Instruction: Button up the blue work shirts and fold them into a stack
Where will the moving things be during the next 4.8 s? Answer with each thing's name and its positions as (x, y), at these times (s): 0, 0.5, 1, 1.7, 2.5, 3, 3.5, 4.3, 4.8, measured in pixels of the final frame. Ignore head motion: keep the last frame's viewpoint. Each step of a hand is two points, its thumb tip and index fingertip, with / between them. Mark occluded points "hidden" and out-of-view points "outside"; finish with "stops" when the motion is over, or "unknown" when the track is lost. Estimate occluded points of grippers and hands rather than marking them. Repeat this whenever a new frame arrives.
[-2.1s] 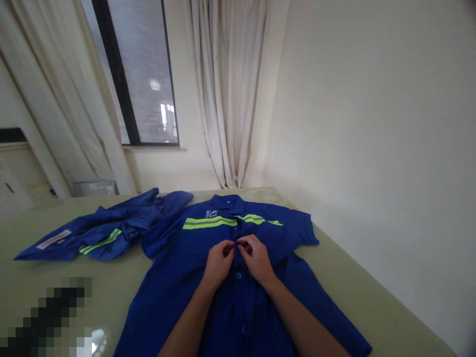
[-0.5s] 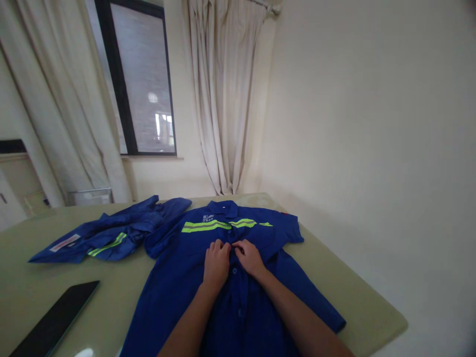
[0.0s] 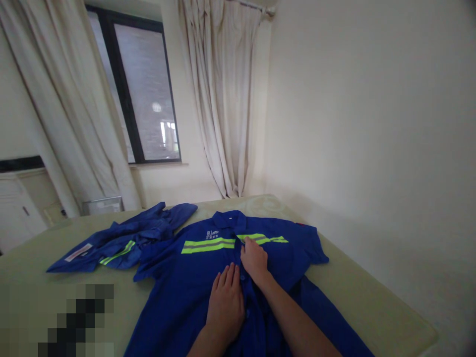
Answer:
royal blue shirt with reflective stripes: (239, 293) (241, 292) (242, 293) (242, 293) (242, 293) (242, 293) (243, 301) stops
left hand: (236, 291)/(241, 269) (234, 256)/(238, 253) (235, 256)/(238, 255) (234, 257)/(238, 255) (236, 251)/(236, 254) (236, 254)/(240, 253) (237, 266)/(240, 252) (233, 251)/(235, 249) (235, 248)/(237, 250)
right hand: (243, 247)/(243, 244) (252, 248)/(245, 243) (244, 250)/(242, 254) (243, 250)/(238, 253) (241, 254)/(238, 253) (242, 249)/(239, 253) (239, 249)/(243, 253) (240, 243)/(244, 252) (244, 245)/(246, 251)

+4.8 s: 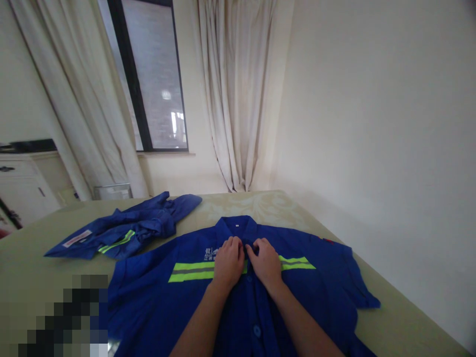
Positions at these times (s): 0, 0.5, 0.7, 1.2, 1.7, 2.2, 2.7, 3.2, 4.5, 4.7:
royal blue shirt with reflective stripes: (248, 308) (249, 309) (249, 309) (249, 310) (249, 309) (250, 309) (248, 310) (237, 292) (238, 298) (239, 299)
left hand: (240, 248)/(242, 249) (242, 251)/(245, 253) (241, 247)/(244, 248) (242, 246)/(244, 248) (241, 245)/(244, 244) (243, 244)/(244, 245) (243, 250)/(249, 245) (222, 232)/(226, 225) unknown
right hand: (250, 245)/(252, 252) (256, 235)/(258, 248) (253, 236)/(252, 243) (251, 240)/(252, 241) (247, 244)/(246, 242) (248, 247)/(244, 248) (246, 242)/(247, 249) (228, 335)/(221, 295) unknown

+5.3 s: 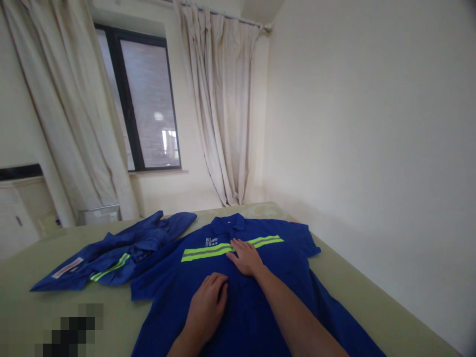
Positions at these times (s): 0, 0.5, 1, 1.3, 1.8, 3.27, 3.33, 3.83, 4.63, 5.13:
left hand: (221, 282)/(226, 276) (154, 277)/(149, 277) (194, 276)/(211, 255) (190, 294)/(204, 263) (180, 288)/(200, 265) (167, 288)/(176, 267) (166, 287)/(174, 267) (166, 291)/(179, 273) (159, 291)/(171, 276) (160, 293)/(181, 269)
right hand: (227, 253)/(230, 241) (227, 253)/(231, 240) (227, 256)/(230, 242) (229, 256)/(230, 242) (227, 240)/(230, 245) (212, 230)/(216, 228) (211, 230)/(216, 232) (212, 241)/(216, 233) (205, 233)/(210, 227) (214, 238)/(216, 230)

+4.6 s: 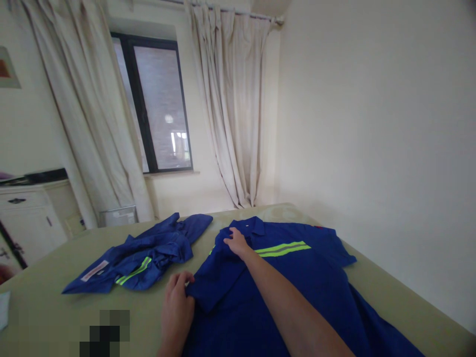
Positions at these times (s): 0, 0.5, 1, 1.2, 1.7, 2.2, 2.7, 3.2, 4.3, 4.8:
left hand: (182, 299)/(193, 284) (183, 302)/(202, 277) (183, 300)/(196, 281) (181, 303)/(196, 278) (230, 300)/(224, 277) (231, 292)/(224, 272) (229, 293)/(223, 274) (224, 291)/(215, 272) (198, 243)/(197, 248) (215, 241)/(214, 238)
right hand: (223, 238)/(227, 231) (233, 244)/(234, 234) (208, 266)/(208, 252) (211, 256)/(211, 246) (317, 242)/(326, 241) (315, 245)/(318, 238) (310, 266)/(299, 264) (295, 258)/(300, 264) (288, 269)/(285, 261) (287, 269)/(284, 261)

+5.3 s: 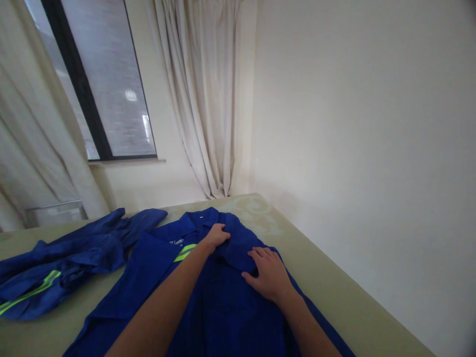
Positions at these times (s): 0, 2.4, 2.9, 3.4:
royal blue shirt with reflective stripes: (207, 293) outside (191, 298) (188, 345)
right hand: (244, 270)/(247, 254) (303, 226)/(288, 219) (276, 278)/(276, 261) (265, 267)/(262, 257)

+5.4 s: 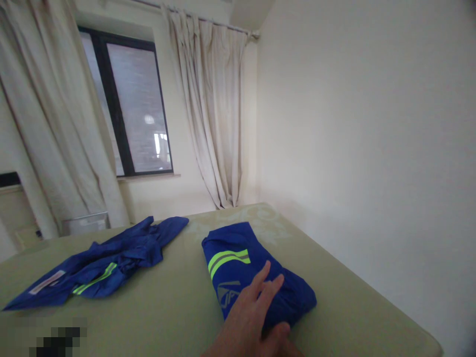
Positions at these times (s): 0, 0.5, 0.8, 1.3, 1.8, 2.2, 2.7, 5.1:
royal blue shirt with reflective stripes: (251, 275) (260, 279) (254, 282) (261, 283) (267, 227) (270, 221) stops
blue work shirt with white patch: (104, 261) (104, 261) (104, 261) (104, 261) (104, 261) (142, 276) (215, 352) (203, 294)
left hand: (281, 329)/(279, 278) (222, 334)/(242, 286) (201, 334)/(231, 290) outside/(254, 316) (144, 271)/(127, 260) (174, 290)/(179, 286) (166, 324)/(171, 318) (122, 276)/(128, 271)

